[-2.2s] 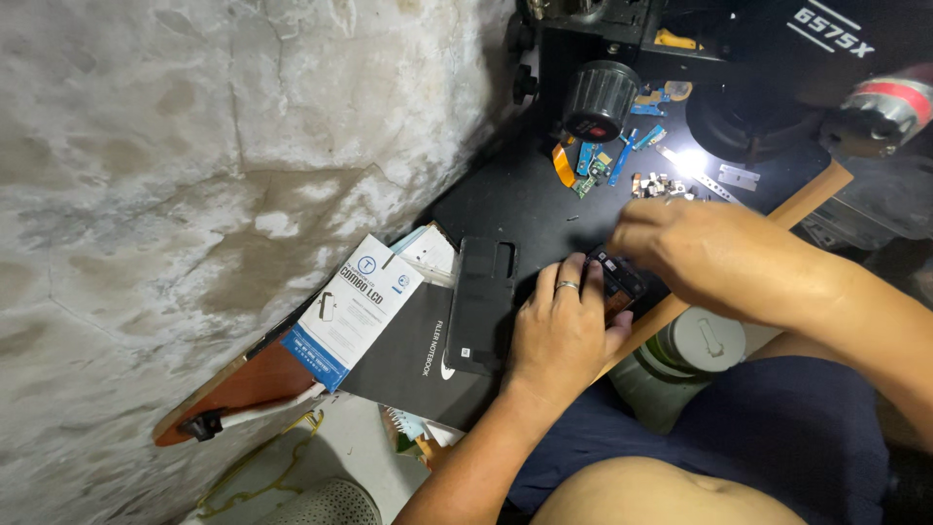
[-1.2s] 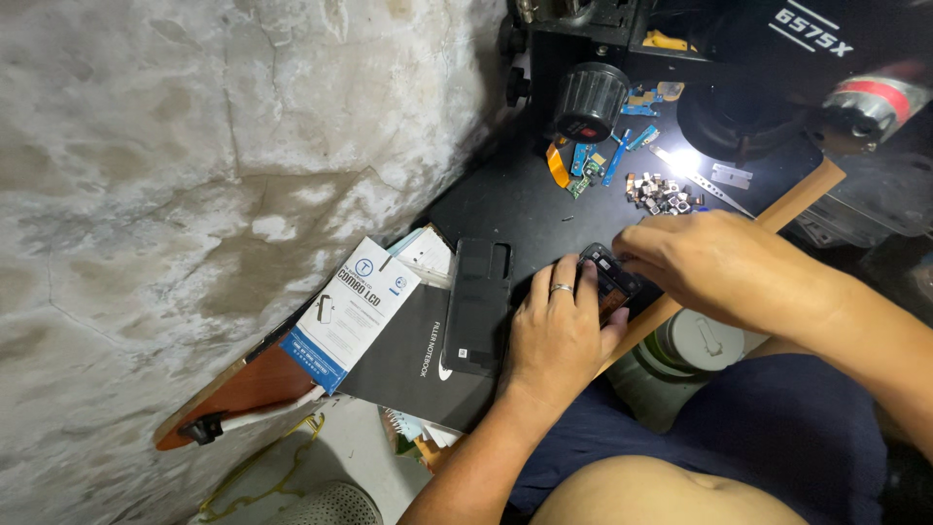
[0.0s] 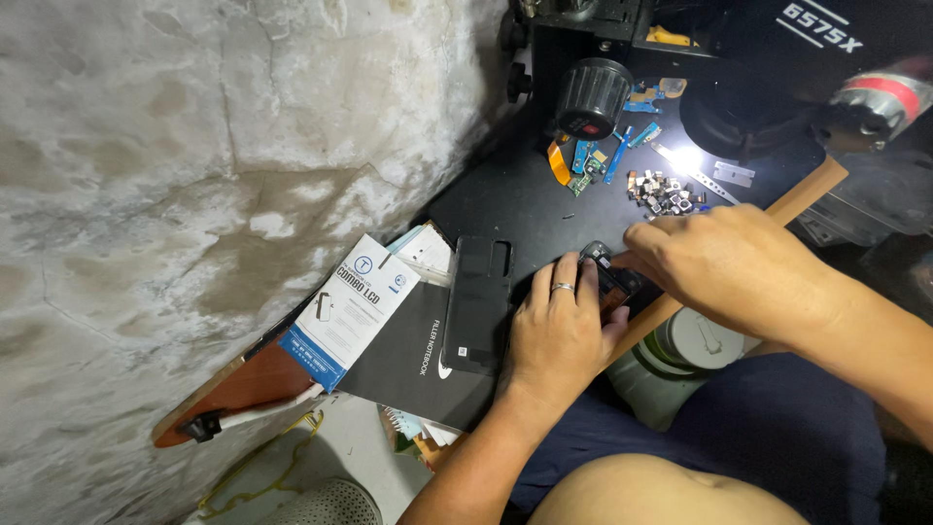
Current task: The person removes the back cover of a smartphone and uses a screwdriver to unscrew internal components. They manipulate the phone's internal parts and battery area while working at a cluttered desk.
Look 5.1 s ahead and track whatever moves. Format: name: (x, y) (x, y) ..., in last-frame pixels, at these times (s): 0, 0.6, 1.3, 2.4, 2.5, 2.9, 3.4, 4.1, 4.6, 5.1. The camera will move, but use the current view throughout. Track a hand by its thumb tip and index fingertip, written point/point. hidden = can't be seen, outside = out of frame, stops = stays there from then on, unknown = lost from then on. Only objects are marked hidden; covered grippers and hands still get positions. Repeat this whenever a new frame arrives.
right hand: (642, 280)/(633, 250) (644, 282)/(617, 251) (646, 297)/(624, 264) (634, 279)/(632, 256) (639, 291)/(606, 257) (634, 286)/(611, 264) (650, 280)/(662, 265) (641, 290)/(604, 258) (644, 298)/(605, 259) (647, 291)/(627, 265)

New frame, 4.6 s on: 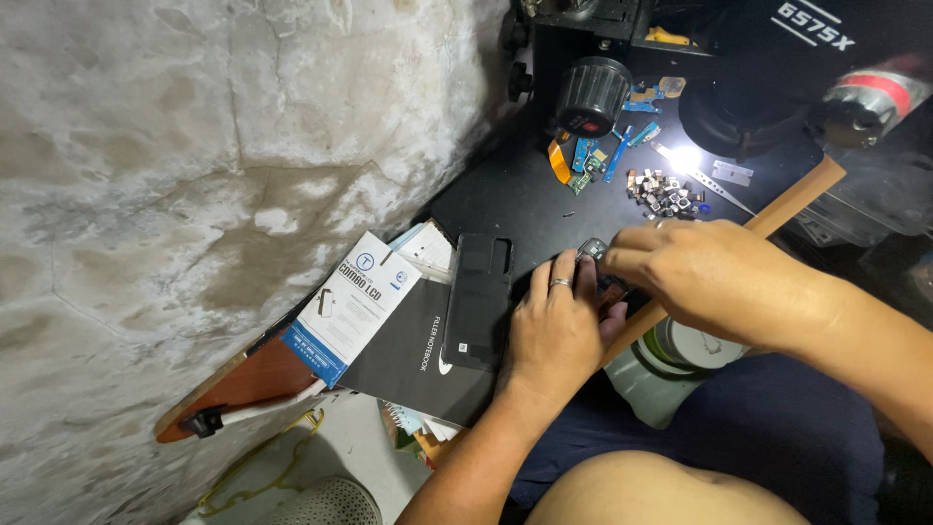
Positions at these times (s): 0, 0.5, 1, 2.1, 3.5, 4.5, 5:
black smartphone with exposed battery: (601, 277) (592, 268) (595, 269) (584, 266) (585, 272) stops
left hand: (620, 309)/(585, 263) (613, 300)/(577, 258) (613, 301)/(577, 256) (613, 300)/(591, 269) (610, 300)/(603, 272) stops
right hand: (642, 294)/(605, 256) (646, 287)/(626, 261) (646, 293)/(642, 266) (655, 288)/(618, 258) (651, 286)/(642, 261) (639, 274)/(646, 254) (661, 276)/(619, 254)

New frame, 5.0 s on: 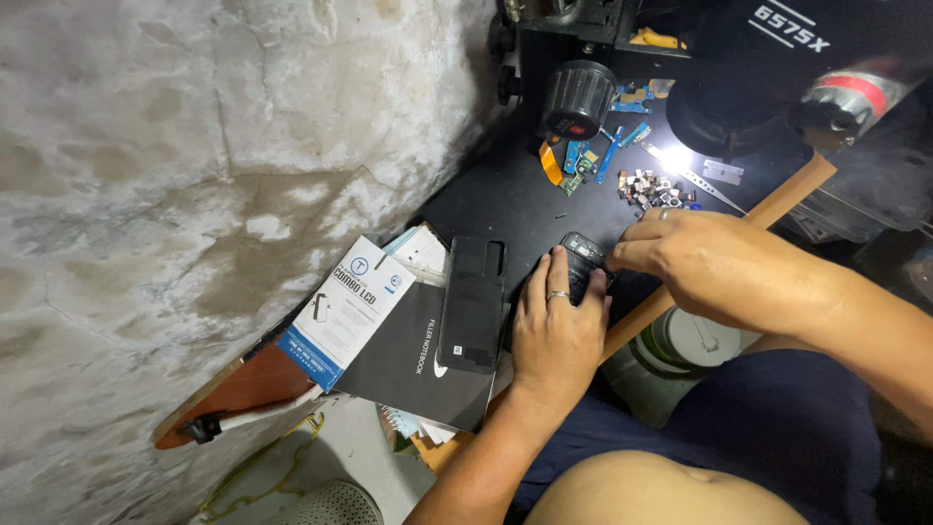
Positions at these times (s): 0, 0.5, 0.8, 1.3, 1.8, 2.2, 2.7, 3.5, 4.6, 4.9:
black smartphone with exposed battery: (579, 271) (580, 256) (578, 250) (569, 305) (569, 305) (584, 258) (586, 258) (597, 289) (492, 278) (450, 280)
thin metal hand tool: hidden hidden hidden hidden hidden hidden hidden (641, 257) (609, 241) (583, 230)
left hand: (605, 300)/(597, 272) (605, 276)/(595, 273) (608, 268)/(597, 281) (561, 219)/(560, 213) (554, 214)/(563, 202) (609, 296)/(604, 277) (613, 296)/(605, 270) (576, 298)/(574, 264) (481, 246)/(483, 236) (438, 269)/(477, 241)
right hand: (648, 274)/(606, 253) (647, 277)/(616, 248) (639, 277)/(644, 253) (647, 274)/(630, 243) (637, 277)/(626, 249) (646, 275)/(641, 252) (650, 280)/(644, 253) (654, 267)/(660, 250) (599, 255)/(607, 242) (574, 245)/(578, 231)

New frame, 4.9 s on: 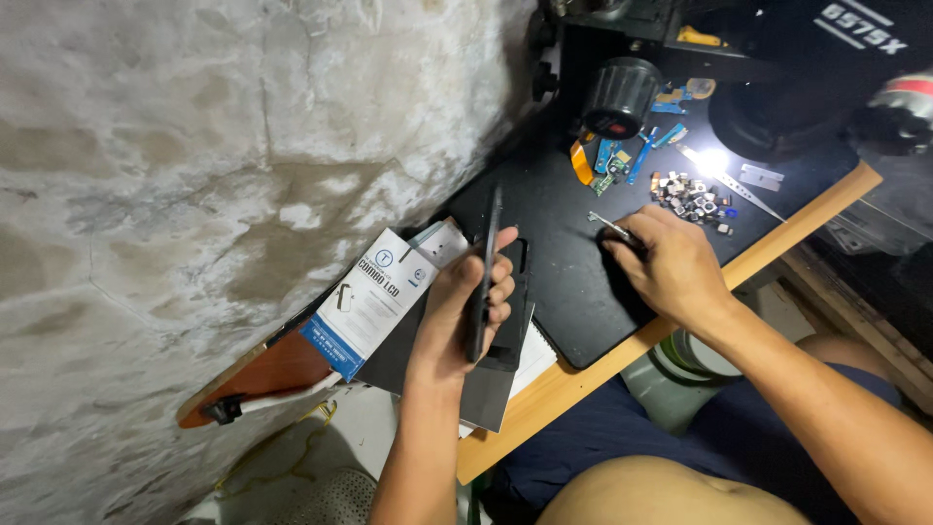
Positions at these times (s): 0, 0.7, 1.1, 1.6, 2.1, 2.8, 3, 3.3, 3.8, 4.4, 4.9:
black smartphone with exposed battery: (484, 274) (459, 344) (473, 351) (499, 361) (503, 367) (485, 369) (481, 369) (479, 368) (484, 370) stops
thin metal hand tool: (618, 230) (495, 184) (481, 189) (602, 196) (587, 218) (523, 273) (530, 268) (548, 263) (541, 269) (605, 203) (608, 211)
black inner camera cover plate: hidden (463, 402) (471, 411) (494, 421) (499, 427) (482, 428) (478, 428) (476, 426) (481, 428) stops
left hand: (474, 262)/(511, 236) (428, 319)/(506, 299) (442, 331)/(521, 308) (472, 340)/(545, 321) (476, 347)/(549, 328) (456, 348)/(529, 327) (452, 350)/(525, 328) (450, 348)/(523, 326) (457, 349)/(528, 326) stops
right hand: (608, 245)/(613, 231) (498, 196)/(500, 184) (498, 197)/(507, 185) (607, 224)/(604, 205) (598, 236)/(590, 221) (537, 288)/(532, 269) (543, 287)/(542, 268) (561, 284)/(558, 264) (555, 280)/(554, 255) (602, 220)/(597, 205) (608, 228)/(607, 211)

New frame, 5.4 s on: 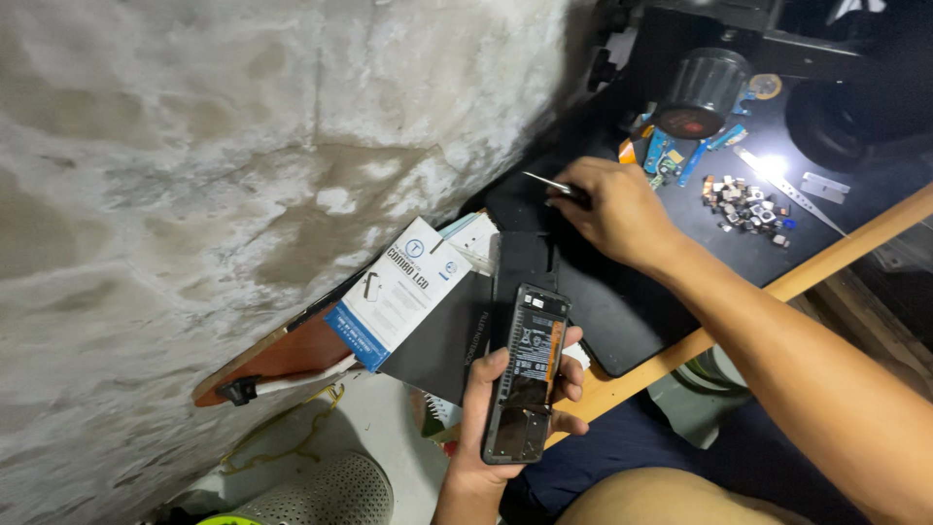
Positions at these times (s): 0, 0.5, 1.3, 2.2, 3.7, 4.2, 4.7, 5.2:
black smartphone with exposed battery: (526, 375) (536, 365) (606, 349) (609, 362) (630, 304) (646, 302) (652, 315) (651, 326)
thin metal hand tool: (555, 185) (607, 199) (668, 273) (619, 278) (714, 295) (714, 321) (728, 295) (615, 312)
black inner camera cover plate: (516, 436) (529, 423) (596, 408) (602, 412) (582, 272) (610, 261) (625, 266) (623, 266)
left hand: (500, 350)/(574, 335) (502, 339)/(565, 321) (579, 318)/(638, 310) (587, 317)/(641, 334) (612, 322)/(562, 241) (625, 312)/(582, 238) (627, 314)/(587, 243) (628, 325)/(597, 248)
right hand: (560, 202)/(559, 190) (612, 223)/(608, 205) (653, 288)/(657, 273) (632, 293)/(640, 278) (690, 317)/(666, 296) (676, 353)/(672, 302) (687, 316)/(706, 283) (635, 331)/(634, 304)

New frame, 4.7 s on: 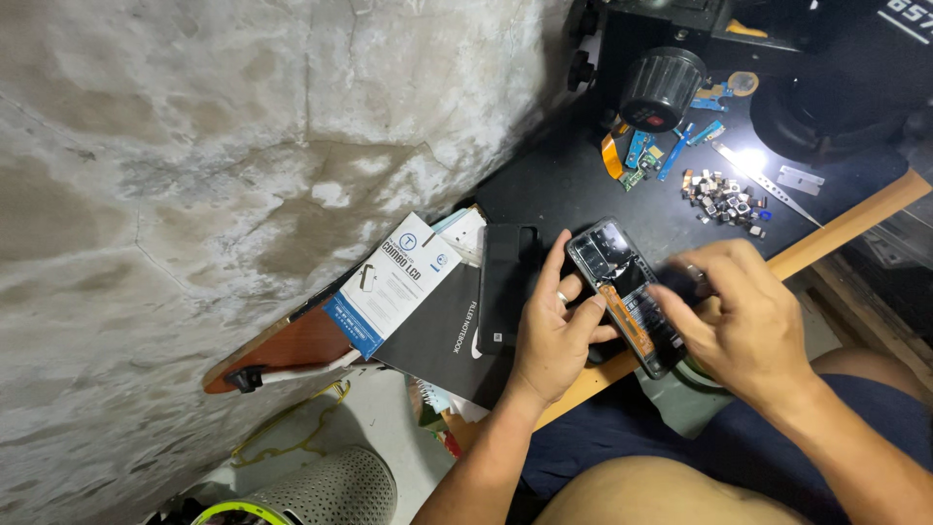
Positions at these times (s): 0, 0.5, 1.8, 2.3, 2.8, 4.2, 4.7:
black smartphone with exposed battery: (627, 298) (626, 308) (612, 314) (614, 318) (616, 322) (618, 330) (615, 323)
thin metal hand tool: (692, 274) (588, 294) (641, 222) (630, 285) (600, 294) (591, 312) (598, 297)
black inner camera cover plate: (601, 252) (599, 252) (598, 270) (601, 270) (601, 269) (596, 280) (587, 270)
left hand: (602, 297)/(566, 233) (603, 307)/(575, 237) (588, 307)/(564, 245) (595, 302)/(573, 246) (598, 308)/(579, 247) (595, 316)/(579, 249) (587, 298)/(571, 244)
right hand: (656, 295)/(673, 263) (608, 311)/(606, 285) (643, 235)/(639, 217) (623, 297)/(626, 283) (619, 311)/(623, 288) (613, 317)/(603, 274) (614, 304)/(598, 266)

